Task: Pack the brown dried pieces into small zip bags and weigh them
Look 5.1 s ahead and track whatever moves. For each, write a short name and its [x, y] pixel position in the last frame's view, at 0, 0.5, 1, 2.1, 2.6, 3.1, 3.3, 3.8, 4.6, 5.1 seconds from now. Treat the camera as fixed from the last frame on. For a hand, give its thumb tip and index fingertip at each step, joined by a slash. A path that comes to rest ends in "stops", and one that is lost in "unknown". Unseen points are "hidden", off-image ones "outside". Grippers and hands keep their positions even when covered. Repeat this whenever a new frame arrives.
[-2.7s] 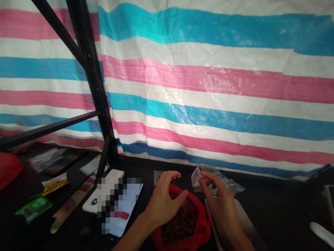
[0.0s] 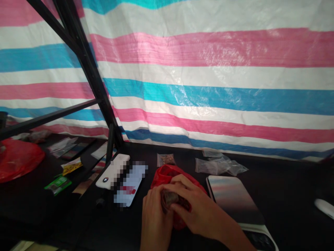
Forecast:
small clear zip bag: [164, 203] [166, 203] hidden [158, 190] [146, 203] [160, 212] [158, 206] [170, 190] [165, 193] [164, 208]
small clear plastic scoop cup: [171, 199] [170, 198] [179, 192] [178, 191] [183, 185] [177, 195] [177, 190] [179, 183] [183, 177] [186, 191]
right hand: [176, 206]/[161, 192] [176, 204]/[161, 194] [187, 194]/[174, 189] [178, 191]/[176, 184] [188, 193]/[178, 185] [185, 196]/[173, 193] [187, 192]/[174, 187] [184, 188]/[177, 180] [186, 182]/[179, 173] [198, 194]/[185, 194]

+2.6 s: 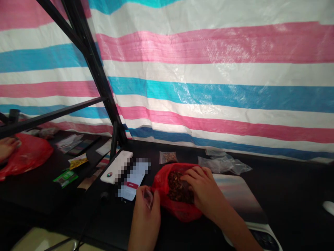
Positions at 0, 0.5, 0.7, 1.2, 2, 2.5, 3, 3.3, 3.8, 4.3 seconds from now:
small clear zip bag: [148, 199] [162, 208] [160, 202] [172, 187] [167, 190] [165, 204] [164, 221] [162, 218] [168, 190] [168, 196]
small clear plastic scoop cup: [185, 183] [179, 192] [179, 187] [180, 181] [184, 174] [188, 188] [182, 188] [182, 185] [178, 182] [177, 181]
left hand: [160, 189]/[155, 193] [172, 199]/[166, 198] [168, 196]/[165, 195] [180, 185]/[178, 181] [174, 182]/[172, 178] unknown
right hand: [190, 191]/[179, 183] [187, 194]/[174, 190] [189, 189]/[176, 184] [186, 185]/[178, 177] [188, 179]/[181, 170] [199, 192]/[187, 192] [188, 193]/[177, 190] [188, 187]/[177, 187] [184, 185]/[175, 177] [184, 184]/[174, 175]

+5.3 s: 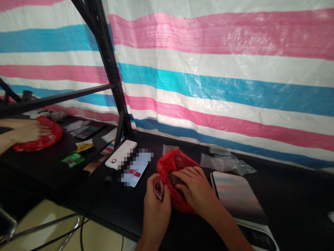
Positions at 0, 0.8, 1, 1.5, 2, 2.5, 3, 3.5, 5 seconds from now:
small clear zip bag: [159, 190] [164, 195] [164, 195] [160, 197] [162, 199] [162, 197] [245, 199] [242, 197] [198, 182]
small clear plastic scoop cup: [176, 179] [168, 187] [168, 187] [179, 177] [183, 176] stops
left hand: [166, 184]/[161, 176] [169, 191]/[165, 181] [170, 190]/[165, 182] [166, 189]/[160, 184] [164, 196]/[158, 186] [166, 195]/[165, 192] [184, 213]/[194, 213] [184, 222]/[201, 219] [195, 223]/[194, 224]
right hand: [178, 183]/[170, 177] [173, 190]/[161, 181] [176, 190]/[161, 187] [183, 180]/[173, 174] [171, 204]/[166, 206] [164, 197]/[166, 196] [242, 182]/[233, 172] [277, 183]/[266, 177] [197, 183]/[195, 176]

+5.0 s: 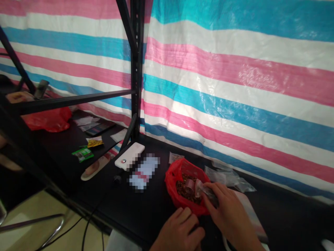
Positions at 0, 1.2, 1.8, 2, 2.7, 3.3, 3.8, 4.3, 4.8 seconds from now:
small clear zip bag: [206, 192] [243, 203] [243, 203] [243, 203] [220, 190] [230, 193] [244, 207] stops
left hand: [201, 233]/[200, 233] [191, 225]/[202, 230] [192, 226]/[202, 229] [189, 222]/[199, 223] [187, 221]/[197, 223] [187, 223]/[197, 225] stops
right hand: [204, 193]/[202, 186] [290, 209]/[284, 203] [279, 208]/[272, 205] [266, 206]/[260, 202] [215, 192]/[211, 181] [225, 194]/[225, 182] [283, 212]/[280, 203] [282, 215]/[275, 210] [270, 214]/[265, 209]

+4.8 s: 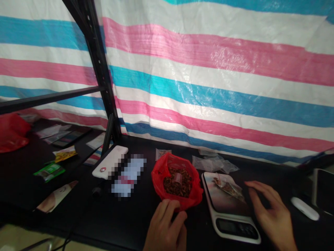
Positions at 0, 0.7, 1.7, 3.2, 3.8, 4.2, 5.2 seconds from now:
small clear zip bag: [229, 188] [206, 176] [188, 176] [223, 189] [223, 189] [223, 189] [189, 161]
left hand: [176, 219]/[186, 219] [175, 220]/[185, 219] [175, 221]/[184, 219] [176, 216]/[186, 217] [176, 216]/[187, 216] [176, 218]/[186, 217] [192, 167]/[193, 154]
right hand: [251, 189]/[246, 185] [204, 178]/[200, 169] [188, 176]/[180, 162] [258, 177]/[246, 174] [255, 178]/[244, 180] [238, 181]/[231, 178] [193, 161]/[194, 155]

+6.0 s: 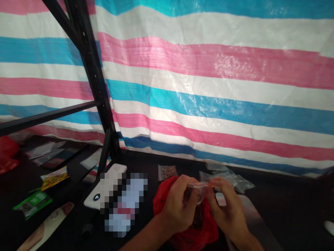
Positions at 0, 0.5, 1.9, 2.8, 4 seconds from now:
small clear zip bag: [196, 195] [196, 200] [199, 202] [173, 171] [173, 171]
left hand: [198, 192]/[201, 189] [192, 184]/[195, 183] [193, 188]/[201, 189] outside/[227, 244] [194, 181]/[194, 171]
right hand: [208, 188]/[208, 189] [205, 187]/[203, 191] [201, 190]/[199, 189] [177, 162]/[177, 165] [194, 184]/[190, 173]

